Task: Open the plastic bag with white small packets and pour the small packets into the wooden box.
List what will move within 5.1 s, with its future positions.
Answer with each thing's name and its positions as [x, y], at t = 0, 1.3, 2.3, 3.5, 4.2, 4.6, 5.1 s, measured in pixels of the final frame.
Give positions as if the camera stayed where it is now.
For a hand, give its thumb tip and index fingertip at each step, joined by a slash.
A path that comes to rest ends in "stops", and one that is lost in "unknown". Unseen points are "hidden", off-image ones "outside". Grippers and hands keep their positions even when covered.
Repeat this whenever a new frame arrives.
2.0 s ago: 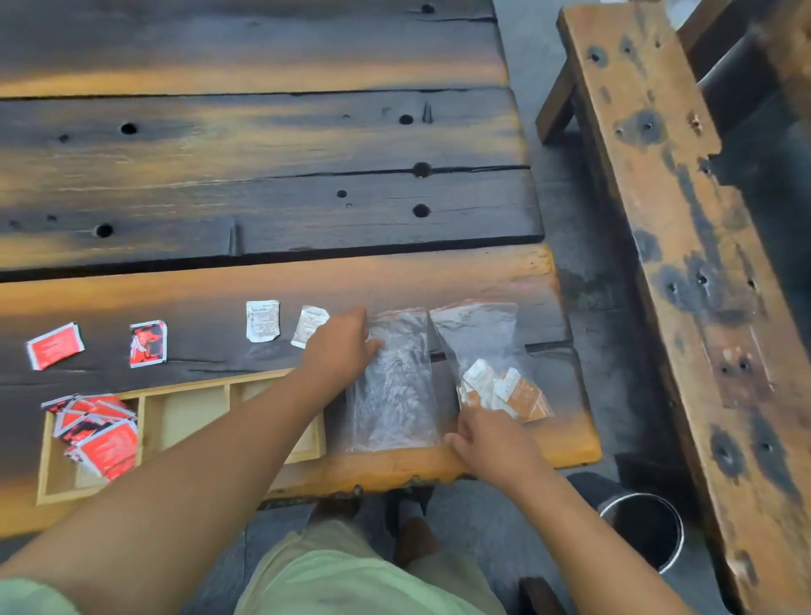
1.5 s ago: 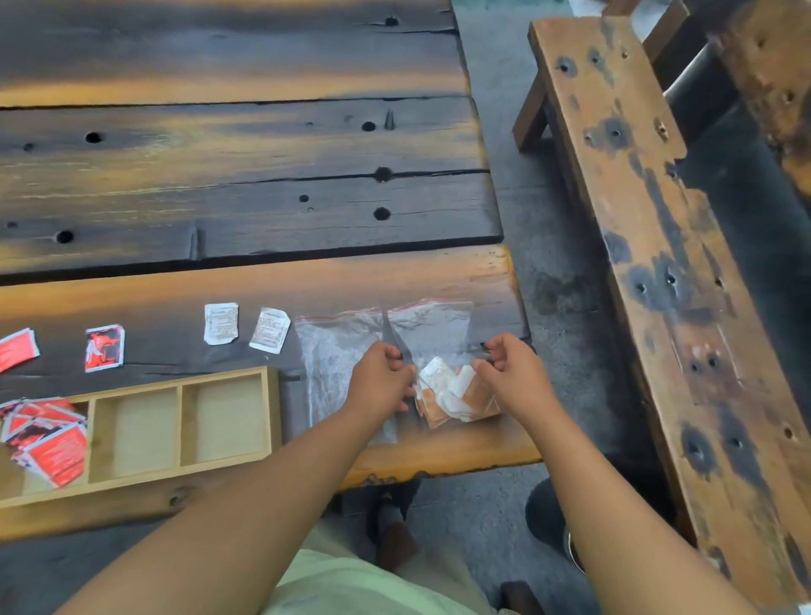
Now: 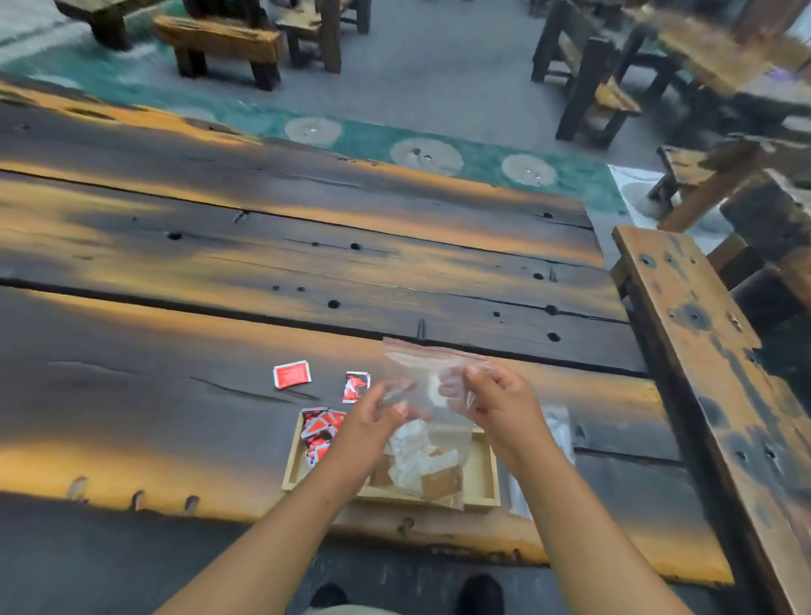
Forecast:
clear zip plastic bag: [428, 422] [440, 465] [459, 482] [462, 503] [467, 456] [461, 463] [495, 444]
bunch of white and brown packets: [422, 463] [435, 501] [455, 517] [458, 551] [463, 497] [452, 498] [508, 499]
left hand: [407, 402]/[415, 383] [441, 435]/[456, 425] [455, 478]/[477, 450] [471, 445]/[479, 474] [461, 421]/[456, 444] [421, 409]/[407, 429] [441, 406]/[448, 416]
right hand: [465, 368]/[453, 373] [476, 415]/[479, 418] [465, 459]/[472, 475] [473, 448]/[465, 465] [484, 427]/[495, 445] [517, 432]/[530, 450] [533, 406]/[552, 433]

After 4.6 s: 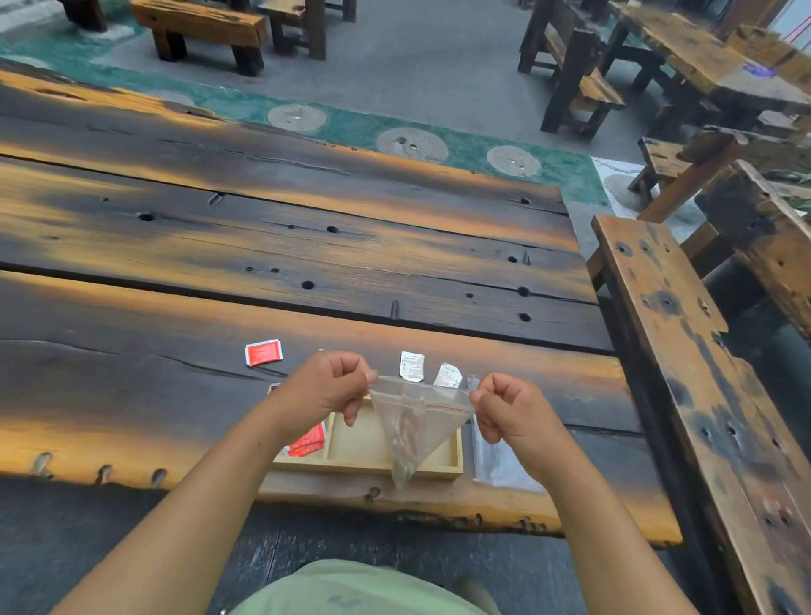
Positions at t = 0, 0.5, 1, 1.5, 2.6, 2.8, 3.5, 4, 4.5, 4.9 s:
clear zip plastic bag: [416, 425] [444, 402] [452, 373] [462, 359] [473, 445] [459, 468] [430, 469] stops
bunch of white and brown packets: [405, 457] [452, 450] [424, 442] [427, 426] [469, 502] [458, 520] [425, 509] [423, 500] [422, 494] [424, 485]
left hand: [378, 374]/[363, 392] [392, 367]/[402, 378] [490, 390]/[463, 252] [495, 311]/[467, 232] [479, 352]/[498, 371] [438, 397]/[483, 423] [425, 425]/[451, 447] [419, 428]/[439, 449] [407, 435]/[430, 454] [411, 429]/[442, 461]
right hand: [471, 395]/[481, 411] [480, 365]/[493, 387] [528, 314]/[551, 339] [576, 286]/[558, 331] [496, 480]/[465, 472] [482, 500]/[455, 497] [440, 493]/[429, 497] [433, 490]/[424, 493] [436, 495]/[425, 496] [441, 489]/[427, 493]

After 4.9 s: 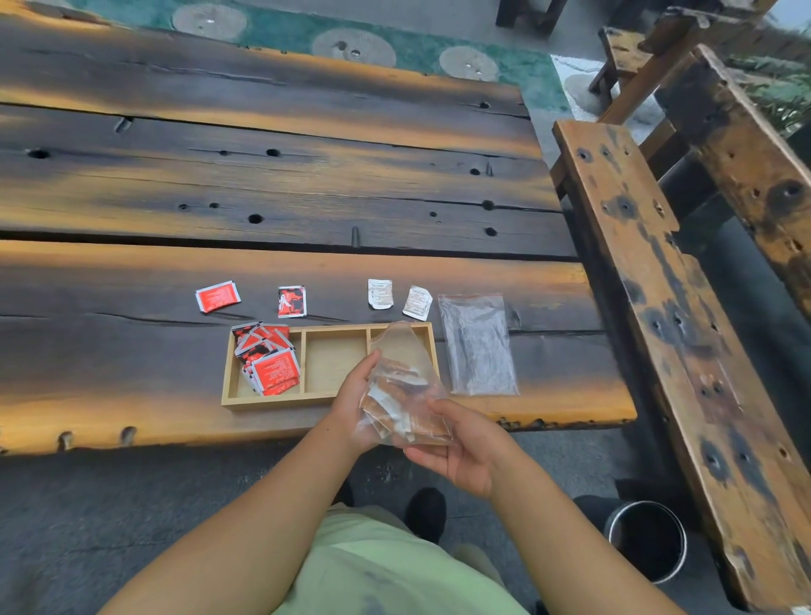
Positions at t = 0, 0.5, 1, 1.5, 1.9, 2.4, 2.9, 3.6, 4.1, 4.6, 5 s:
clear zip plastic bag: [404, 387] [405, 381] [407, 378] [412, 381] [411, 380] [402, 369] [399, 359] [442, 343] [483, 333] [481, 345] [482, 345]
bunch of white and brown packets: [404, 403] [403, 394] [400, 363] stops
left hand: [386, 353]/[420, 379] [388, 345]/[416, 358] [388, 339]/[418, 350] [394, 346]/[417, 352] [388, 341]/[416, 351] [384, 337]/[412, 344] [377, 300]/[405, 309] [411, 279]/[418, 287] [463, 286]/[456, 292] [448, 305]/[452, 296] [477, 319]/[472, 309]
right hand: [421, 403]/[408, 409] [422, 397]/[410, 405] [424, 391]/[413, 399] [432, 398]/[421, 401] [430, 399]/[417, 399] [422, 400]/[414, 398] [415, 400]/[412, 399] [469, 387]/[470, 393] [508, 371]/[521, 380] [501, 374]/[516, 377] [517, 354]/[532, 359]

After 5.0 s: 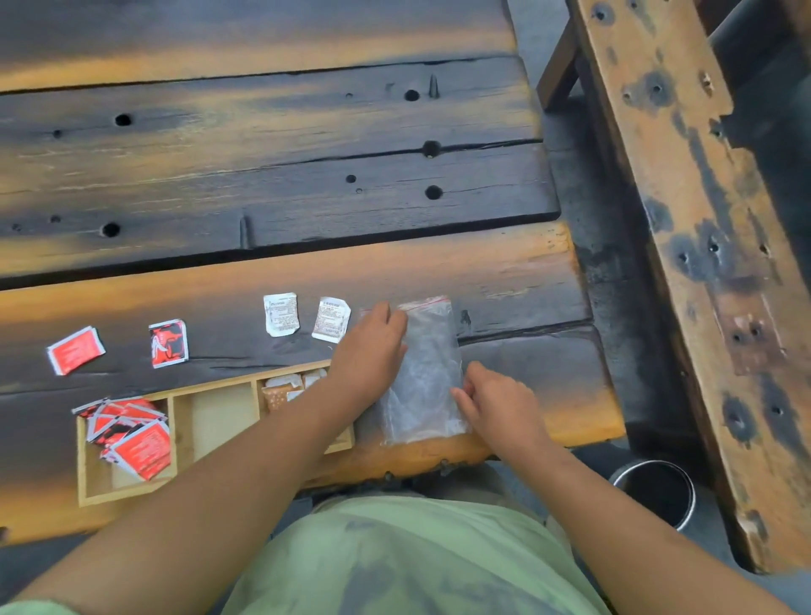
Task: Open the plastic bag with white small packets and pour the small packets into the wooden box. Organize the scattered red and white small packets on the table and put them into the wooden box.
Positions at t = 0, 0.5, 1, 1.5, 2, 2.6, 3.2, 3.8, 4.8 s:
bunch of white and brown packets: [291, 392] [291, 392] [291, 392] [291, 392] [295, 412] [300, 406] [306, 410] [306, 412] [320, 400]
left hand: [402, 342]/[395, 327] [400, 418]/[401, 360] [417, 417]/[405, 355] [344, 397]/[345, 392] [252, 449]/[269, 420] [275, 439]/[277, 433] [289, 420]/[291, 388] [270, 423]/[285, 401] [78, 434]/[72, 406]
right hand: [455, 386]/[475, 393] [443, 409]/[419, 349] [440, 418]/[424, 350] [357, 423]/[358, 384] [271, 474]/[293, 419] [292, 439]/[295, 433] [301, 419]/[295, 382] [299, 410]/[299, 383] [120, 427]/[119, 392]

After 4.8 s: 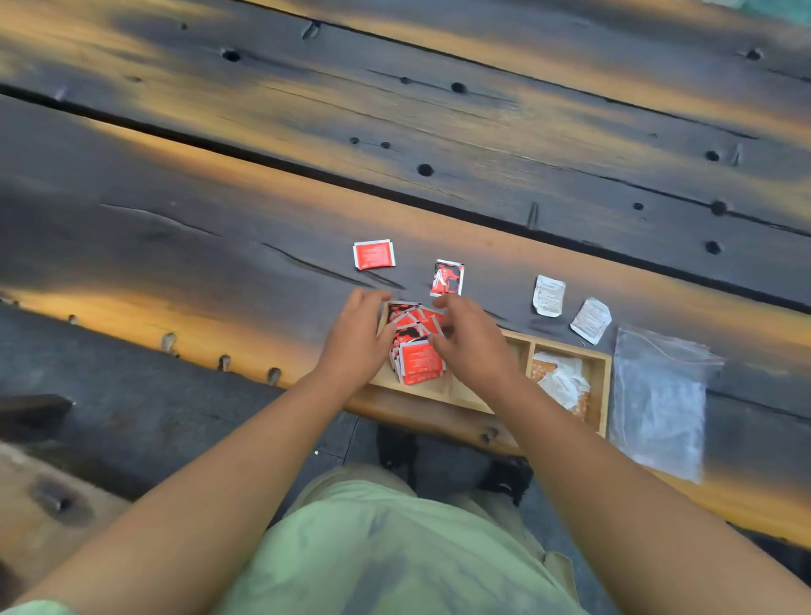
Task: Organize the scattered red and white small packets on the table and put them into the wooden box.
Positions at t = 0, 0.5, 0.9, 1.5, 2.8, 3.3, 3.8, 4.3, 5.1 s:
pile of red packets: [414, 342] [414, 352] [417, 358] [420, 358] [413, 362] stops
small red packet: [374, 255] [374, 255] [374, 255] [374, 255] [374, 255] [374, 255] [375, 255] [379, 257] [420, 346]
left hand: [393, 322]/[390, 297] [405, 348]/[403, 324] [408, 368]/[404, 339] [414, 361]/[416, 320] [407, 351]/[410, 327] [366, 267]/[368, 268] [370, 264]/[358, 241] [370, 261]/[362, 255] [410, 336]/[404, 340]
right hand: [429, 331]/[434, 302] [426, 351]/[421, 327] [425, 363]/[423, 339] [422, 362]/[426, 324] [432, 334]/[429, 331] [391, 262]/[391, 255] [378, 260]/[384, 243] [381, 258]/[389, 255] [429, 342]/[434, 342]

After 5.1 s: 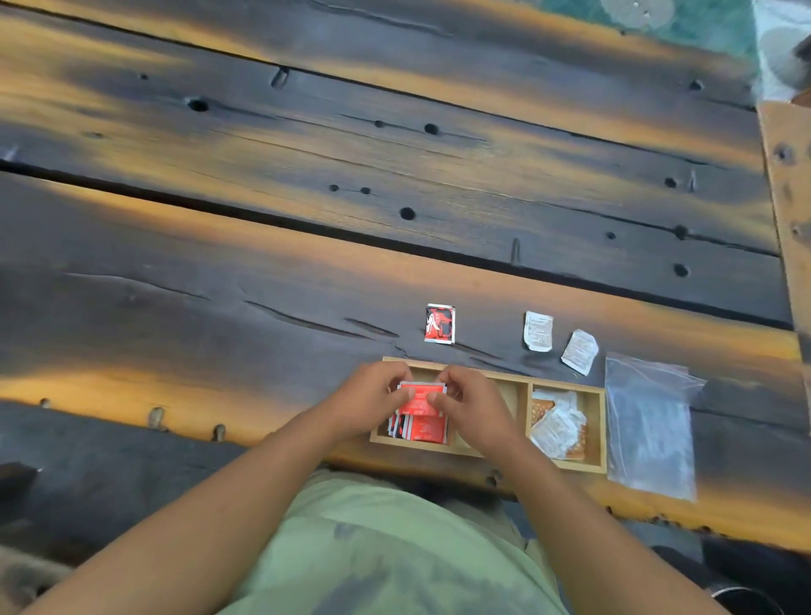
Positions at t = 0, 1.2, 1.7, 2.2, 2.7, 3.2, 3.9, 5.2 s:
small red packet: [422, 398] [425, 424] [427, 428] [427, 428] [427, 428] [427, 428] [427, 428] hidden
small red and black packet: [440, 323] [440, 323] [440, 323] [440, 324] [436, 338] [431, 333] [424, 415] [431, 422]
left hand: [412, 390]/[406, 396] [429, 414]/[413, 388] [428, 379]/[419, 375] [433, 318]/[434, 301] [429, 316]/[427, 317] [417, 316]/[422, 318] [416, 408]/[406, 407] [431, 418]/[415, 396]
right hand: [431, 394]/[436, 395] [437, 417]/[467, 404] [455, 364]/[466, 370] [445, 325]/[456, 309] [437, 334]/[453, 320] [443, 336]/[453, 336] [438, 403]/[443, 399] [443, 419]/[462, 417]

